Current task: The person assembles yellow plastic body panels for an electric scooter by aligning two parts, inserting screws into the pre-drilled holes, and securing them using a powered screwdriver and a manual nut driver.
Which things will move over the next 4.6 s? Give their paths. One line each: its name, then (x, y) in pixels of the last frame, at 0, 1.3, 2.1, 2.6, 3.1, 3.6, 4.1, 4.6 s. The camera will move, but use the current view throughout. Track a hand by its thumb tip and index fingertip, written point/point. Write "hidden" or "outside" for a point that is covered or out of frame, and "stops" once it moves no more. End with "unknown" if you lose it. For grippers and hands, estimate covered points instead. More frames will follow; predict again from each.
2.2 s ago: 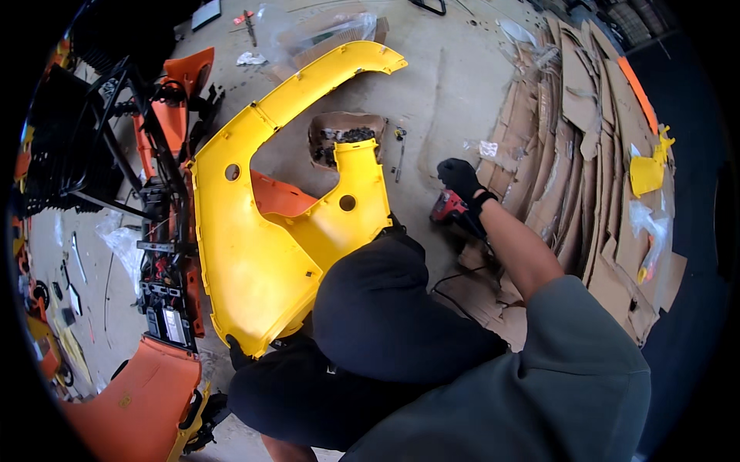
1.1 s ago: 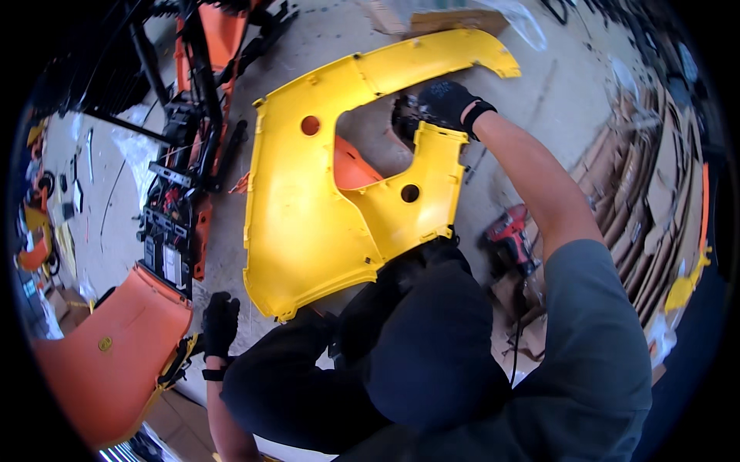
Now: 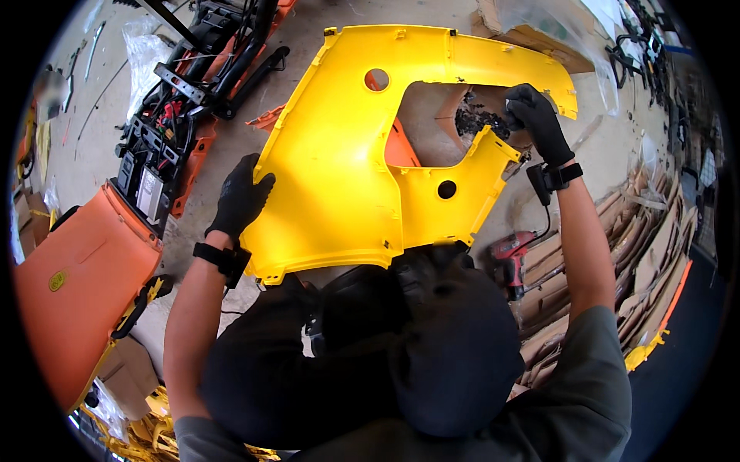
small white plastic clip: hidden (439, 113) (467, 61) hidden hidden hidden (408, 37) (407, 38)
left hand: (272, 176)/(261, 155) (259, 204)/(256, 191) (267, 206)/(260, 198) (269, 208)/(259, 197) (271, 208)/(259, 194) (270, 206)/(260, 203) stops
right hand: (512, 104)/(507, 100) (449, 118)/(439, 99) (472, 64)/(465, 54) (416, 30)/(417, 24) (415, 31)/(414, 23) (410, 34)/(410, 28) (422, 31)/(419, 27) (422, 33)/(417, 35)

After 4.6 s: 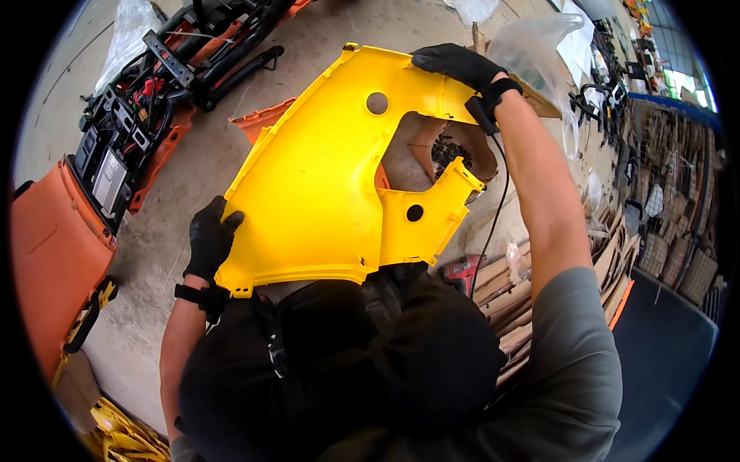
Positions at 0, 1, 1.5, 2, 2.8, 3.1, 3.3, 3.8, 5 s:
large yellow body panel with long curved arm: (328, 167) (313, 157) (301, 149) (302, 152) (305, 148) (309, 153) (328, 164) (423, 304) (531, 398)
small white plastic clip: (407, 66) (390, 61) (380, 55) (382, 59) (385, 59) (391, 63) (412, 65) hidden hidden
left hand: (240, 214)/(227, 203) (234, 213)/(225, 209) (229, 211)/(222, 209) (230, 212)/(222, 207) (209, 198)/(203, 170) (258, 136)/(266, 88) (388, 122)/(430, 67) (598, 160)/(591, 131) (636, 277)/(632, 259)
right hand: (420, 63)/(411, 63) (488, 160)/(488, 159) (442, 122)/(440, 106) (441, 121)/(442, 106) (468, 89)/(465, 71) (472, 87)/(469, 83) (499, 96)/(497, 92) (632, 182)/(639, 176) (676, 306)/(685, 305)

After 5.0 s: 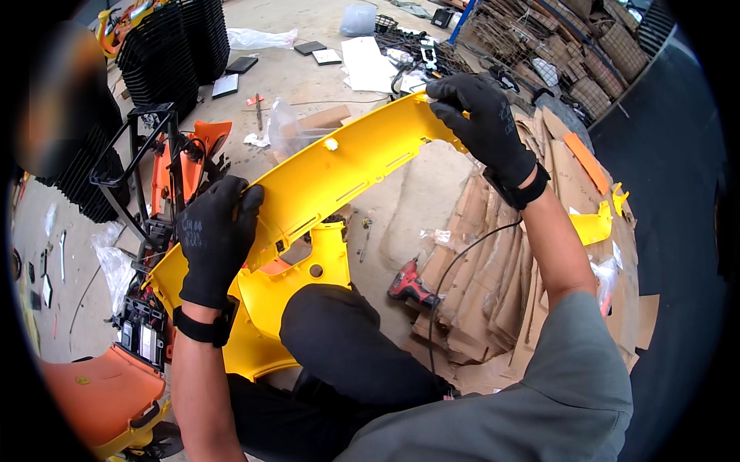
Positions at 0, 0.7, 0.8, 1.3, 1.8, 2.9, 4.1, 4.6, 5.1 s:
large yellow body panel with long curved arm: (249, 268) (257, 266) (257, 266) (260, 267) (240, 260) (246, 206) (244, 180) (289, 144) (292, 155)
small white plastic clip: (331, 144) (347, 156) (348, 156) (353, 159) (319, 145) (419, 70) hidden hidden hidden
small white plastic clip: (429, 98) (450, 113) (450, 114) (448, 116) (414, 100) (481, 74) hidden hidden hidden
left hand: (255, 191)/(243, 194) (264, 199)/(252, 201) (265, 199)/(254, 201) (273, 200)/(261, 202) (247, 191)/(235, 195) (208, 263)/(192, 252) (196, 215)/(198, 226) (192, 232)/(189, 239) (202, 241)/(200, 244)
right hand: (439, 104)/(440, 91) (458, 119)/(449, 106) (459, 118)/(448, 103) (456, 119)/(444, 103) (469, 149)/(456, 158) (389, 105)/(376, 107) (318, 220)/(312, 214) (317, 162)/(314, 158) (314, 179)/(314, 180)

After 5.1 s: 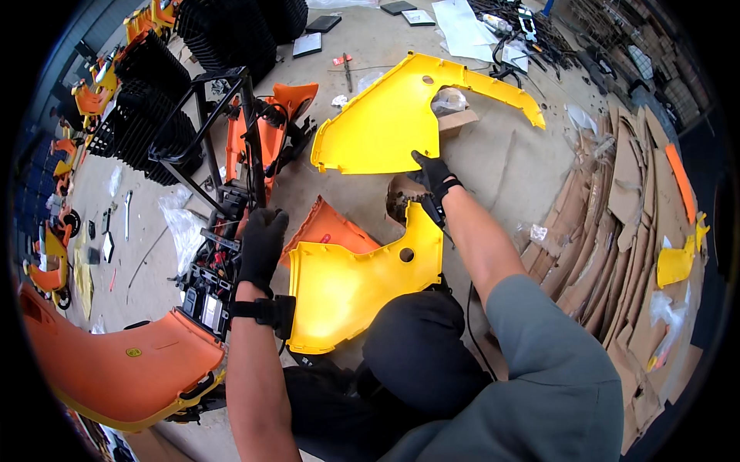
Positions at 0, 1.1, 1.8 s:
left hand: (282, 217)/(279, 219) (253, 215)/(253, 216) (214, 279)/(214, 274)
right hand: (413, 152)/(412, 152) (638, 236)/(649, 240) (670, 222)/(671, 226)

